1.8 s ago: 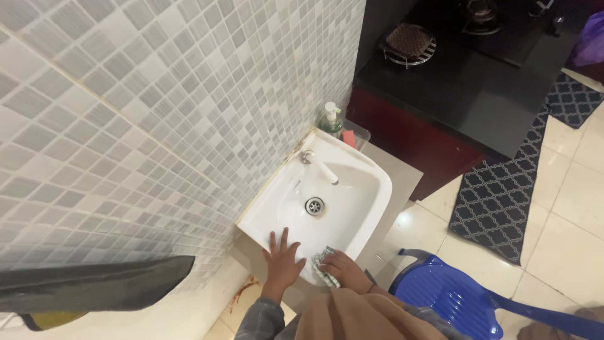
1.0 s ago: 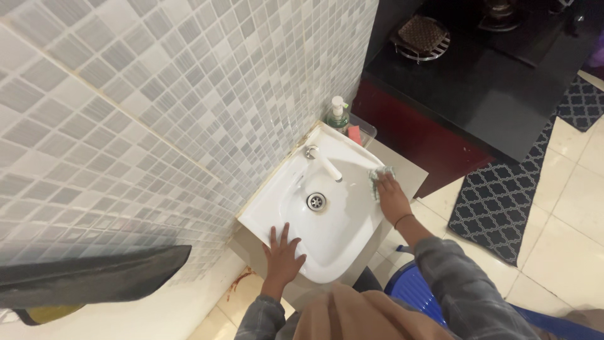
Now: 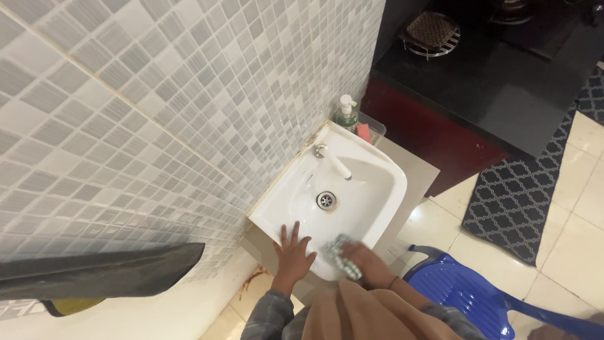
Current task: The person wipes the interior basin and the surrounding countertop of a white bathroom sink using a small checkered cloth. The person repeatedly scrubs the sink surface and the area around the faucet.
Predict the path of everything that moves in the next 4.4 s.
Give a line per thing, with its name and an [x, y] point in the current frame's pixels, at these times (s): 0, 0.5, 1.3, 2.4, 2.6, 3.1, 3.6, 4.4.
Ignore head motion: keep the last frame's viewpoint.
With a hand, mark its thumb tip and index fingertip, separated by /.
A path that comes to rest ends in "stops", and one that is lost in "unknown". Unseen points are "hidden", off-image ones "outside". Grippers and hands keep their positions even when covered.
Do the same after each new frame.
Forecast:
green and white checkered cloth: [342, 256] [387, 187] [362, 231] [368, 208] [371, 197] [331, 249] [345, 243] [326, 239]
left hand: [315, 255]/[310, 240] [315, 255]/[309, 240] [318, 254]/[311, 243] [319, 246]/[314, 238] [317, 246]/[312, 239] [319, 256]/[317, 247] [320, 266]/[318, 260] [321, 272]/[316, 262]
right hand: [349, 268]/[341, 252] [392, 209]/[386, 186] [363, 248]/[360, 228] [373, 224]/[371, 203] [374, 215]/[371, 195] [341, 261]/[331, 246] [355, 252]/[344, 235] [334, 257]/[330, 245]

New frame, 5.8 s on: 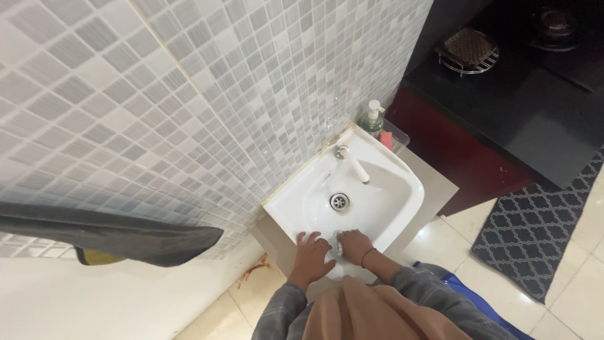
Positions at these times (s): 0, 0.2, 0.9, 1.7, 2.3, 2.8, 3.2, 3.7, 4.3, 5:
green and white checkered cloth: [340, 245] [341, 243] [351, 241] [356, 241] [360, 231] [366, 207] [343, 237] [355, 234] [390, 223] [349, 248]
left hand: [334, 262]/[329, 250] [336, 262]/[331, 250] [346, 260]/[340, 254] [357, 266]/[348, 261] [338, 233]/[337, 225] [327, 233]/[316, 211] [329, 231]/[292, 207] [331, 234]/[295, 210] stops
right hand: [342, 250]/[341, 242] [346, 251]/[342, 240] [356, 244]/[354, 237] [364, 244]/[366, 242] [369, 234]/[364, 227] [370, 221]/[365, 200] [346, 255]/[342, 231] [364, 241]/[354, 228] [395, 227]/[386, 214] [358, 251]/[350, 247]

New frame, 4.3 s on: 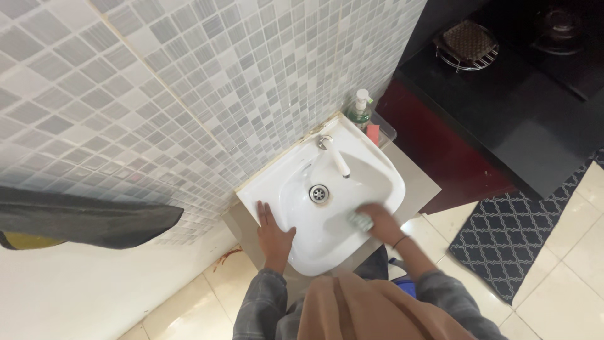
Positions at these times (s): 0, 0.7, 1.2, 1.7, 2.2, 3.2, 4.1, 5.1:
green and white checkered cloth: [361, 221] [317, 245] [364, 208] [348, 233] [333, 239] [315, 250] [344, 239] [375, 196]
right hand: [365, 226]/[357, 211] [326, 248]/[318, 244] [366, 215]/[358, 207] [352, 246]/[347, 229] [337, 246]/[332, 236] [325, 261]/[310, 249] [349, 256]/[343, 235] [384, 206]/[375, 196]

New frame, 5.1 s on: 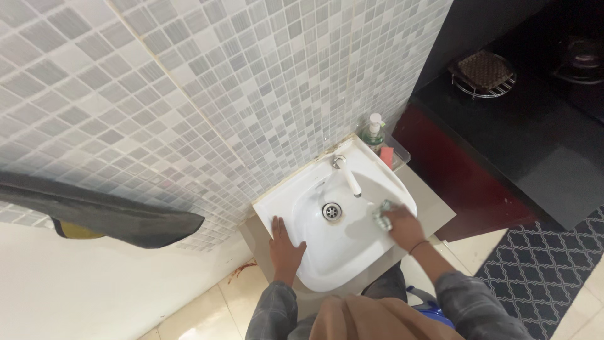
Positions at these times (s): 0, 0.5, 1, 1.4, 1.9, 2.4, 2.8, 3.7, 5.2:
green and white checkered cloth: [383, 215] [344, 246] [346, 236] [355, 242] [329, 249] [350, 227] [345, 237] [366, 221] [358, 256]
left hand: [304, 244]/[278, 218] [304, 241]/[277, 216] [304, 241]/[277, 215] [303, 243]/[277, 215] [304, 241]/[278, 215] [302, 243]/[279, 217] [311, 236]/[282, 215] [277, 229]/[263, 224] [277, 249]/[262, 240]
right hand: [392, 226]/[383, 215] [347, 249]/[342, 238] [350, 250]/[343, 247] [363, 240]/[359, 240] [337, 256]/[323, 254] [358, 231]/[346, 220] [349, 248]/[341, 233] [365, 227]/[366, 221] [369, 263]/[353, 250]

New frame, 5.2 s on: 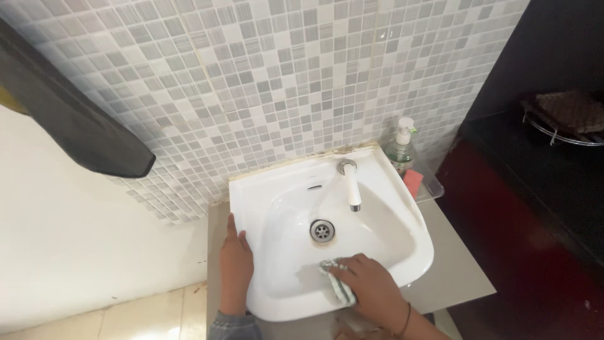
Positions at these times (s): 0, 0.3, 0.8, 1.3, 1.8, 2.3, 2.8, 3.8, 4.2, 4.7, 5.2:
green and white checkered cloth: [338, 280] [415, 258] [310, 303] [353, 274] [314, 285] [387, 257] [355, 269] [389, 257] [338, 272] [344, 284] [403, 248]
left hand: [243, 233]/[230, 216] [243, 231]/[230, 215] [241, 229]/[228, 212] [244, 228]/[226, 213] [243, 230]/[226, 214] [243, 231]/[227, 213] [243, 226]/[235, 233] [244, 228]/[234, 234] [244, 223]/[236, 229] [239, 237]/[230, 241] [243, 254]/[230, 252]
right hand: [349, 296]/[334, 270] [412, 262]/[411, 244] [317, 323]/[303, 297] [352, 280]/[351, 264] [318, 298]/[312, 279] [384, 267]/[382, 253] [358, 280]/[356, 262] [393, 268]/[390, 251] [341, 283]/[339, 266] [353, 302]/[344, 277] [416, 281]/[404, 228]

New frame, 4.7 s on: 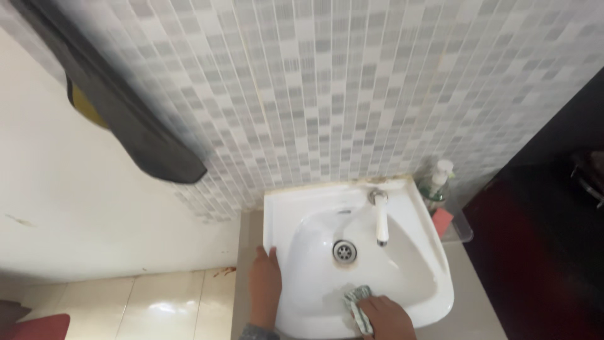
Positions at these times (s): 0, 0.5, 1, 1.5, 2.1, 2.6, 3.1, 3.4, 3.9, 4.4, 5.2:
green and white checkered cloth: [359, 307] [419, 285] [381, 246] [300, 288] [318, 283] [415, 266] [297, 290] [410, 276] [301, 294] [377, 285] [372, 288]
left hand: [273, 249]/[263, 250] [272, 264]/[261, 259] [264, 257]/[273, 224] [300, 266]/[293, 234] [292, 250]/[253, 210] [288, 258]/[268, 211] [292, 257]/[278, 214] stops
right hand: [365, 325]/[360, 300] [427, 318]/[422, 268] [384, 273]/[385, 237] [305, 301]/[298, 280] [323, 301]/[321, 275] [419, 292]/[416, 266] [300, 309]/[295, 289] [400, 310]/[399, 277] [302, 309]/[303, 288] [375, 290]/[385, 270] [374, 299]/[375, 278]

